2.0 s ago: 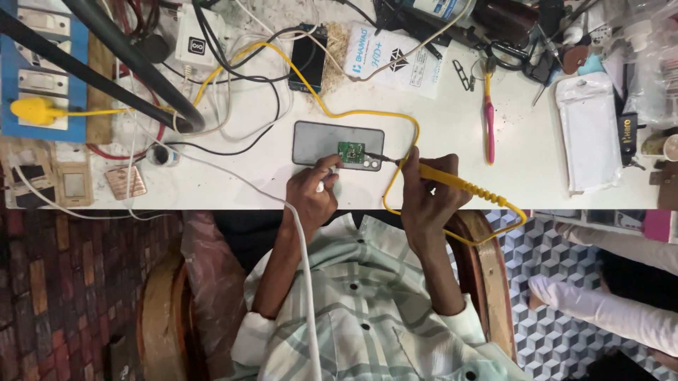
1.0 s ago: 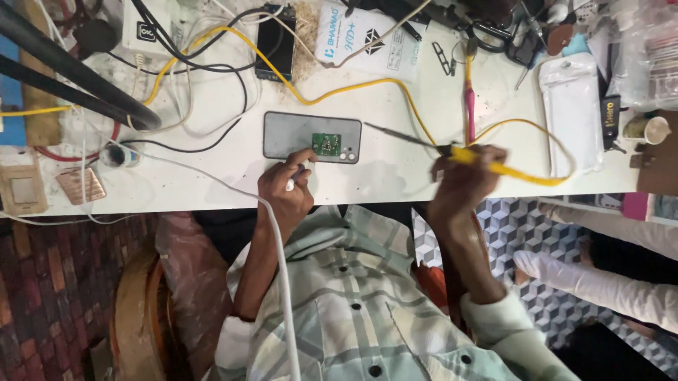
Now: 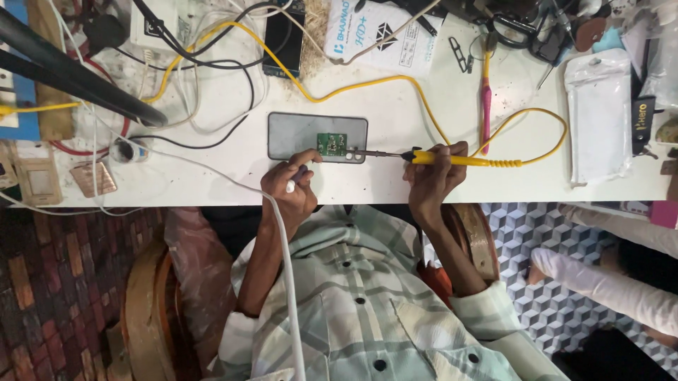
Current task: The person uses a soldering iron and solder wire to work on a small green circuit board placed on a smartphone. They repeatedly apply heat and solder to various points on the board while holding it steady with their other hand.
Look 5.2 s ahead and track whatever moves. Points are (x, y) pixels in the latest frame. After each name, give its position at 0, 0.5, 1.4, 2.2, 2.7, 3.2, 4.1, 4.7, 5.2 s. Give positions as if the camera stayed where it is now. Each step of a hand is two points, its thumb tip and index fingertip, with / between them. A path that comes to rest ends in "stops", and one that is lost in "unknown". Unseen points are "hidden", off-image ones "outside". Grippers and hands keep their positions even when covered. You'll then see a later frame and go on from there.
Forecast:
yellow soldering iron: (430, 159) (433, 167) (422, 188) (411, 200) (425, 190) (547, 176) (427, 180) stops
right hand: (450, 150)/(442, 157) (450, 156)/(445, 163) (402, 167)/(412, 175) (395, 175)/(407, 181) (423, 183)/(429, 186) (563, 170)/(574, 166) (440, 170)/(439, 172) stops

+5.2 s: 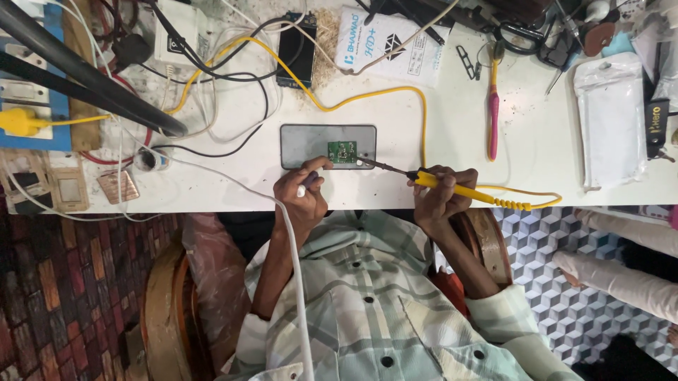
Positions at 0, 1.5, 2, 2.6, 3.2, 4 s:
yellow soldering iron: (436, 183) (435, 163) (445, 183) (610, 189) (605, 199) (474, 190)
left hand: (314, 169)/(306, 173) (318, 174)/(308, 169) (318, 175)/(305, 171) (321, 172)/(312, 169) (319, 172)/(321, 171) (322, 173)/(316, 169)
right hand: (450, 177)/(448, 175) (411, 151)/(417, 159) (453, 167)/(443, 173) (605, 204)/(620, 179) (564, 204)/(549, 190) (514, 188)/(483, 185)

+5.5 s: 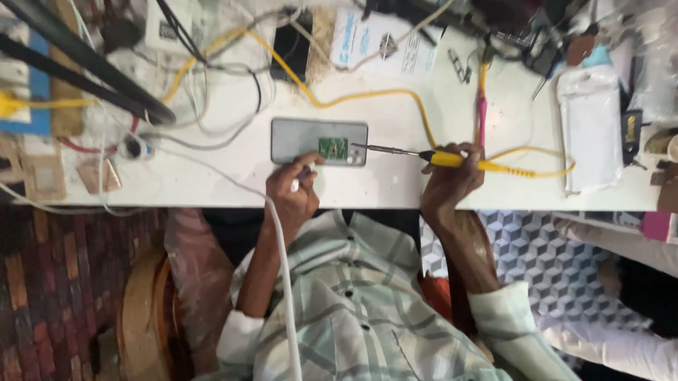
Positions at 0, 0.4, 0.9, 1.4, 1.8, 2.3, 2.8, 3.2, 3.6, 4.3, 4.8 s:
yellow soldering iron: (445, 160) (438, 172) (433, 169) (433, 162) (430, 166) (429, 169) (429, 168) (433, 168) (434, 166) (429, 171) (424, 183)
small purple hand tool with white end: (301, 178) (304, 183) (303, 183) (303, 177) (304, 179) (301, 180) (300, 177) (307, 185) (311, 187) (307, 186) (303, 182)
left hand: (311, 168)/(299, 165) (314, 168)/(303, 165) (315, 169)/(305, 168) (314, 167)/(302, 163) (312, 167)/(311, 165) (313, 167)/(300, 167) (313, 166)/(300, 166) (315, 171)/(316, 168) (319, 177)/(319, 169) (314, 173)/(318, 166) (314, 168)/(314, 166)
right hand: (479, 155)/(457, 150) (469, 163)/(447, 166) (460, 163)/(440, 165) (459, 161)/(437, 160) (452, 159)/(437, 161) (457, 164)/(437, 164) (454, 164)/(437, 167) (460, 163)/(440, 162) (462, 161)/(441, 165) (448, 162)/(434, 169) (423, 168)/(427, 181)

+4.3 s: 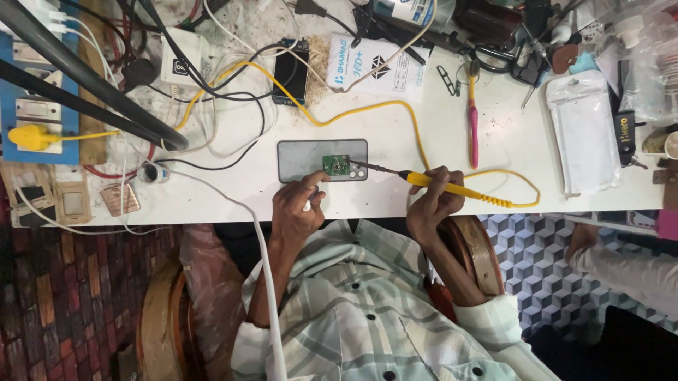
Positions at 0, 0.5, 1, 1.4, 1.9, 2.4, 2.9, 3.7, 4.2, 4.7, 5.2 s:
yellow soldering iron: (427, 182) (421, 194) (416, 199) (421, 197) (421, 191) (422, 192) (422, 195) (440, 195) (433, 198) (429, 191) (429, 190)
small purple hand tool with white end: (310, 201) (306, 198) (304, 197) (307, 193) (305, 184) (304, 188) (304, 190) (306, 198) (304, 199) (311, 203) (316, 207)
left hand: (317, 188)/(320, 182) (316, 183)/(316, 182) (313, 184)/(316, 179) (312, 181)/(315, 174) (315, 178)/(309, 168) (312, 181)/(306, 171) (314, 181)/(313, 171) (317, 191)/(304, 186) (316, 188)/(302, 184) (323, 189)/(316, 187) (326, 192)/(317, 194)
right hand: (444, 173)/(432, 180) (420, 179)/(425, 192) (402, 187)/(416, 191) (409, 183)/(420, 188) (412, 180)/(421, 190) (418, 179)/(425, 193) (422, 181)/(425, 194) (455, 186)/(449, 190) (442, 189)/(441, 192) (434, 181)/(436, 183) (433, 179)/(435, 184)

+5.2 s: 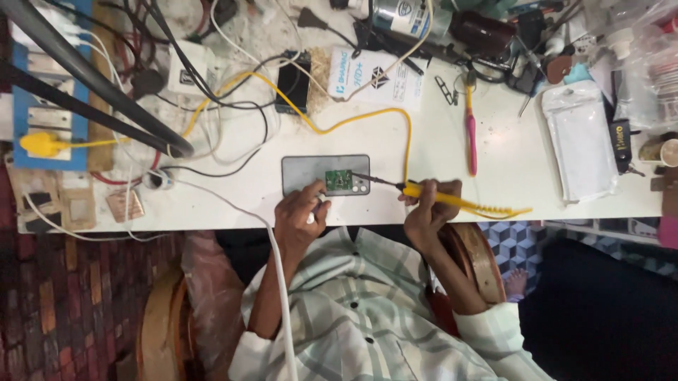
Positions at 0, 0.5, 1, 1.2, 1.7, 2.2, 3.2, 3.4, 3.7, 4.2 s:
left hand: (325, 197)/(316, 199) (320, 196)/(315, 197) (319, 196)/(315, 194) (319, 196)/(311, 198) (319, 194)/(306, 197) (320, 192)/(307, 193) (322, 194)/(303, 197) stops
right hand: (431, 183)/(433, 188) (445, 180)/(446, 178) (444, 180)/(448, 181) (447, 185)/(449, 183) (443, 178)/(446, 178) (438, 184)/(438, 183) (453, 174)/(450, 174) stops

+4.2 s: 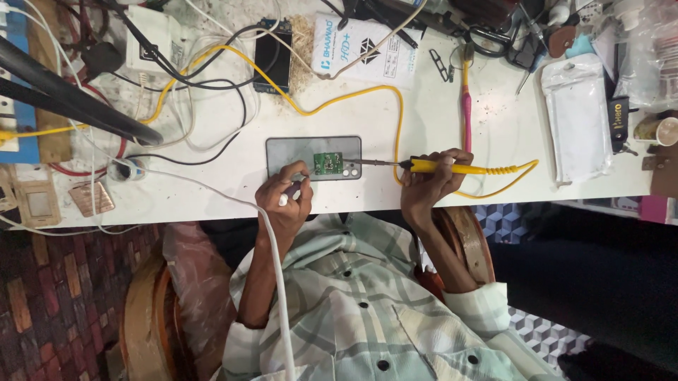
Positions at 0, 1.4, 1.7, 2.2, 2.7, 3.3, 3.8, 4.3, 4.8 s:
yellow soldering iron: (428, 166) (422, 169) (422, 172) (419, 186) (429, 171) (419, 169) (419, 170) (412, 173) (411, 175)
right hand: (448, 154)/(444, 153) (437, 158)/(435, 157) (438, 159)/(436, 157) (424, 174)/(430, 173) (455, 160)/(442, 163) (441, 161)/(428, 166) (433, 161)/(429, 166) (425, 165)/(417, 170) (422, 160)/(416, 168)

